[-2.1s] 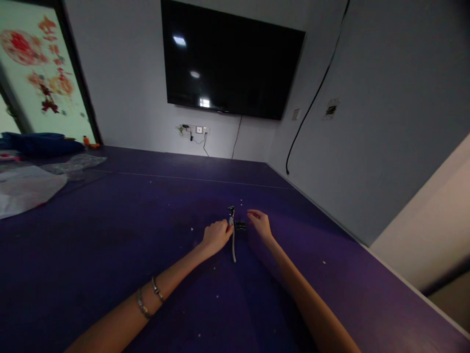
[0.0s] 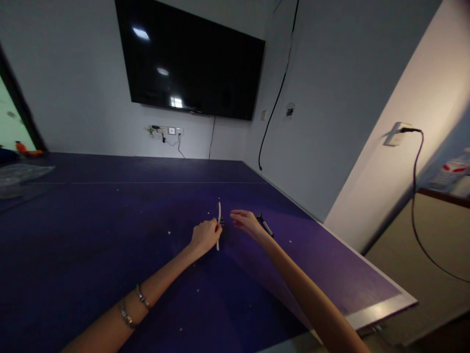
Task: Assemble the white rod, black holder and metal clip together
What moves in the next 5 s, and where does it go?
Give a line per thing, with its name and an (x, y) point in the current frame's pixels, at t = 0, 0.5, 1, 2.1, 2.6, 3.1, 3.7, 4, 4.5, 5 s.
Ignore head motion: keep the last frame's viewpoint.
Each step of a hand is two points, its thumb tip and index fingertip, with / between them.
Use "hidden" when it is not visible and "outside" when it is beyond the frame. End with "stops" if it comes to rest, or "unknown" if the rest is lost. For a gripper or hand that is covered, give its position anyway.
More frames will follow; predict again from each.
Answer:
curved white rod: (219, 226) (227, 224) (278, 223) hidden hidden (267, 231) stops
small dark metal clip: (222, 223) (220, 222) (219, 222) (230, 223) (247, 224) (283, 223) stops
left hand: (219, 225)/(216, 229) (227, 225)/(223, 226) (218, 227)/(217, 214) (229, 228)/(229, 215) (236, 231)/(235, 216) (207, 227)/(206, 218) (180, 229)/(180, 222) (163, 231)/(163, 224) (158, 235)/(158, 229) (157, 236)/(158, 229)
right hand: (232, 216)/(232, 214) (226, 216)/(224, 215) (273, 216)/(273, 219) (250, 224)/(248, 215) (251, 230)/(247, 217) (286, 226)/(281, 216) (280, 221)/(276, 210) (258, 220)/(254, 213) (242, 232)/(238, 227) (242, 233)/(238, 226)

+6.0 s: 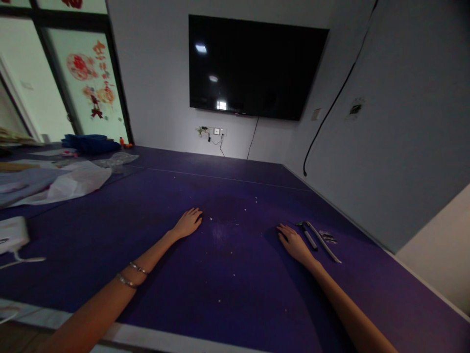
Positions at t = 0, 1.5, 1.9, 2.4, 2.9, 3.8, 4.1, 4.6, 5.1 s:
black and grey razor handle (holder): (308, 236) (308, 236) (307, 232) (306, 232) (272, 210) (240, 218) (232, 219) stops
left hand: (201, 219)/(202, 213) (201, 219)/(202, 213) (201, 219)/(202, 213) (201, 217)/(202, 213) (246, 209)/(247, 213) (242, 211)/(238, 218) (235, 212)/(231, 217) (237, 214)/(230, 216) (236, 221)/(231, 221)
right hand: (280, 234)/(277, 228) (306, 237)/(306, 239) (310, 240)/(308, 241) (308, 238)/(308, 241) (277, 218)/(275, 220) (257, 220)/(257, 222) (280, 223)/(277, 228) (311, 232)/(308, 236) (322, 240)/(329, 249)

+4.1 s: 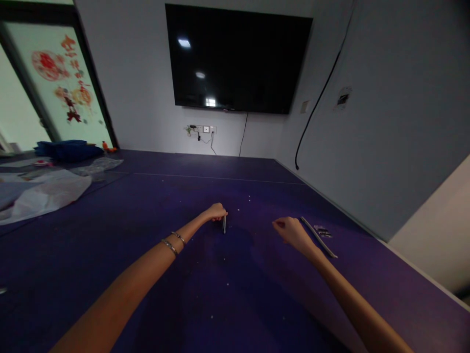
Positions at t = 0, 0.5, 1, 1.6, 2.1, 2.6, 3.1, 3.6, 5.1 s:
curved white rod: (319, 238) (319, 238) (318, 234) (294, 229) (241, 224) stops
small dark metal clip: (322, 231) (322, 231) (322, 231) (322, 231) (322, 231) (322, 231) (324, 227) (322, 229) (247, 218)
right hand: (274, 223)/(272, 228) (306, 229)/(303, 234) (318, 235)/(325, 245) (293, 233)/(299, 243) (241, 226)/(244, 231) (244, 222)/(247, 228) (319, 227)/(318, 224) (320, 231)/(323, 225) (244, 220)/(248, 214)

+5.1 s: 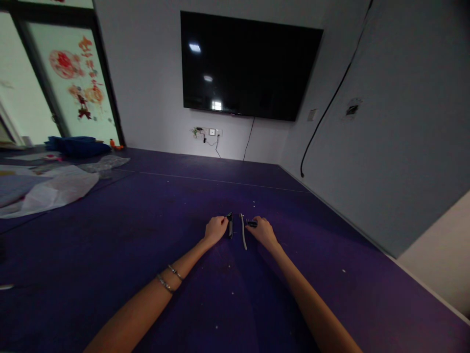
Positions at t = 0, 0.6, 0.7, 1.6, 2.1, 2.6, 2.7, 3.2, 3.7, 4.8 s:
black and grey razor handle (holder): (231, 227) (231, 227) (231, 227) (231, 227) (231, 227) (231, 227) (231, 227) (231, 227) (229, 222) (220, 231)
left hand: (226, 218)/(226, 225) (214, 211)/(214, 217) (213, 211)/(213, 216) (216, 217)/(216, 215) (216, 219)/(216, 213) (216, 219)/(216, 213) (215, 217)/(216, 213) (235, 220)/(229, 219) (234, 212)/(231, 220) (224, 222)/(225, 228)
right hand: (248, 226)/(253, 220) (261, 229)/(258, 221) (258, 229)/(255, 219) (264, 225)/(261, 217) (268, 228)/(267, 221) stops

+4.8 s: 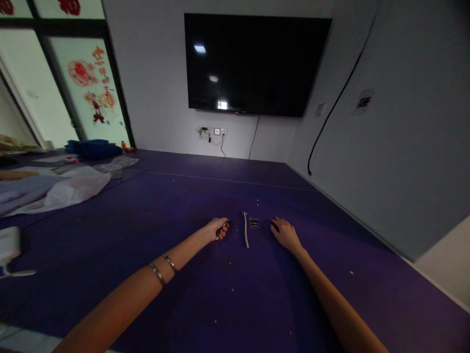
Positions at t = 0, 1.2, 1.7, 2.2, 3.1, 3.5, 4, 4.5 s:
black and grey razor handle (holder): (222, 228) (223, 226) (230, 209) (236, 212) (240, 209) (240, 204) (242, 206) (239, 208)
curved white rod: (245, 229) (245, 229) (245, 229) (245, 229) (252, 222) (271, 196) (263, 201) (256, 206)
left hand: (227, 220)/(227, 226) (227, 217)/(227, 224) (233, 202)/(238, 205) (243, 207)/(240, 207) (247, 209)/(240, 206) (246, 209)/(240, 205) (249, 212)/(243, 207) (250, 213)/(243, 209)
right hand: (272, 226)/(271, 220) (272, 226)/(271, 220) (272, 226)/(271, 220) (273, 225)/(271, 219) (253, 221)/(255, 226) (282, 203)/(274, 198) (275, 206)/(268, 201) (272, 207)/(266, 203)

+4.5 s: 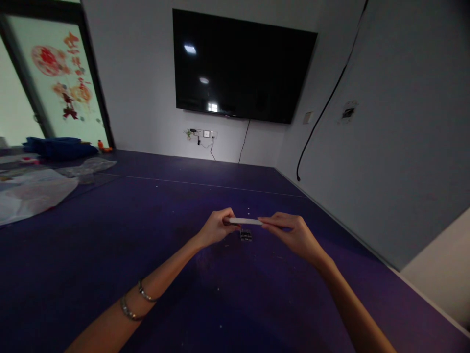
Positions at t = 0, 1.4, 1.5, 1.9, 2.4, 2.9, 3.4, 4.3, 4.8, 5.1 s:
curved white rod: (248, 222) (255, 218) (250, 223) (253, 222) (255, 223) (257, 219) (259, 219) stops

